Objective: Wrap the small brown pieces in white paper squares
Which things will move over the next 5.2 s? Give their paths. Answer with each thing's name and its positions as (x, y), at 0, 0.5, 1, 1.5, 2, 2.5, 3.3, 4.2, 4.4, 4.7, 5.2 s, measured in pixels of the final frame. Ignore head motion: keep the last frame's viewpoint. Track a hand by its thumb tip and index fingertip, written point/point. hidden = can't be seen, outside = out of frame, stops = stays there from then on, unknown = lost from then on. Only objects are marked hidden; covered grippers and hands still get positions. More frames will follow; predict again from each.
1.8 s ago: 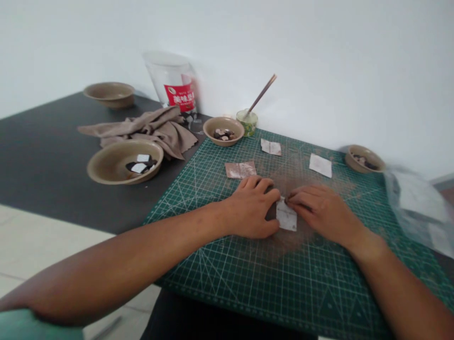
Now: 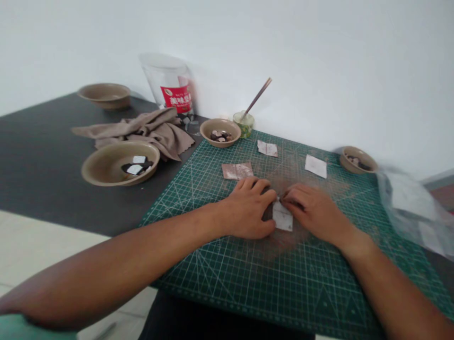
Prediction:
small brown piece: (282, 199) (289, 214) (279, 215) (287, 204) (281, 217) (285, 205) (285, 221) (284, 201) (284, 223) (290, 219) (280, 215)
right hand: (287, 209)/(285, 211) (291, 218)/(289, 222) (288, 217)/(284, 221) (289, 214)/(287, 217) (288, 216)/(285, 220) (288, 216)/(287, 220) (289, 219)/(286, 223) (289, 212)/(287, 215) (289, 219)/(287, 224) stops

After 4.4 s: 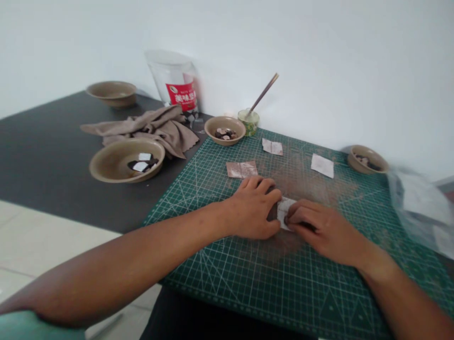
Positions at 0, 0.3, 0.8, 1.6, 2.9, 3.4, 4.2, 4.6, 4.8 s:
small brown piece: (287, 220) (293, 217) (283, 212) (282, 209) (294, 212) (281, 212) (286, 198) (290, 198) (288, 218)
right hand: (292, 217)/(290, 222) (294, 217)/(293, 221) (292, 216)/(290, 221) (292, 215)/(290, 219) (294, 213)/(293, 217) (290, 215)/(287, 219) (293, 208)/(291, 210) (294, 208)/(294, 212) (292, 216)/(292, 219)

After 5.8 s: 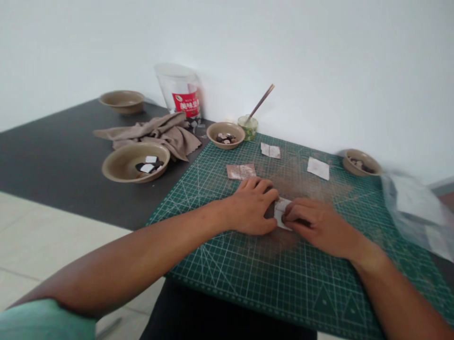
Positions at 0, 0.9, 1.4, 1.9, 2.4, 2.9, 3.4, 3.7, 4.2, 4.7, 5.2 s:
small brown piece: (284, 218) (283, 204) (280, 197) (276, 203) (275, 204) (285, 207) (282, 212) (287, 198) (281, 208) (280, 209) (283, 197)
right hand: (289, 214)/(287, 219) (284, 207)/(284, 210) (281, 201)/(282, 202) (277, 206)/(277, 205) (279, 210)/(278, 209) (283, 211)/(282, 210) (283, 211)/(284, 211) (286, 203)/(285, 203) (282, 208)/(281, 208) (282, 209)/(281, 209) (284, 203)/(282, 203)

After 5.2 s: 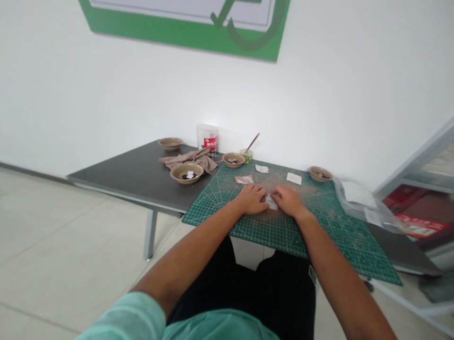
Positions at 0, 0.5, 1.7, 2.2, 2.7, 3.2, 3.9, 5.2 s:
small brown piece: (272, 195) (273, 195) (273, 203) (271, 200) (272, 209) (269, 203) (271, 200) (272, 212)
right hand: (272, 198)/(272, 200) (273, 197)/(273, 198) (273, 204)/(274, 206) (272, 204)/(272, 206) (272, 208)/(272, 209) (271, 205)/(270, 206) (271, 203)/(271, 205) (272, 209)/(272, 211)

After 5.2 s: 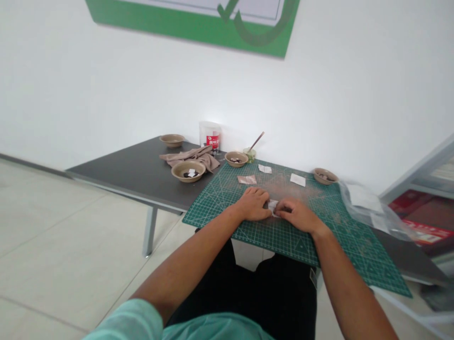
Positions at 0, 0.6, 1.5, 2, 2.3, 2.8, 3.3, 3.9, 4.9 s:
small brown piece: (275, 212) (271, 201) (272, 207) (271, 206) (274, 207) (272, 206) (271, 202) (276, 204) (272, 203)

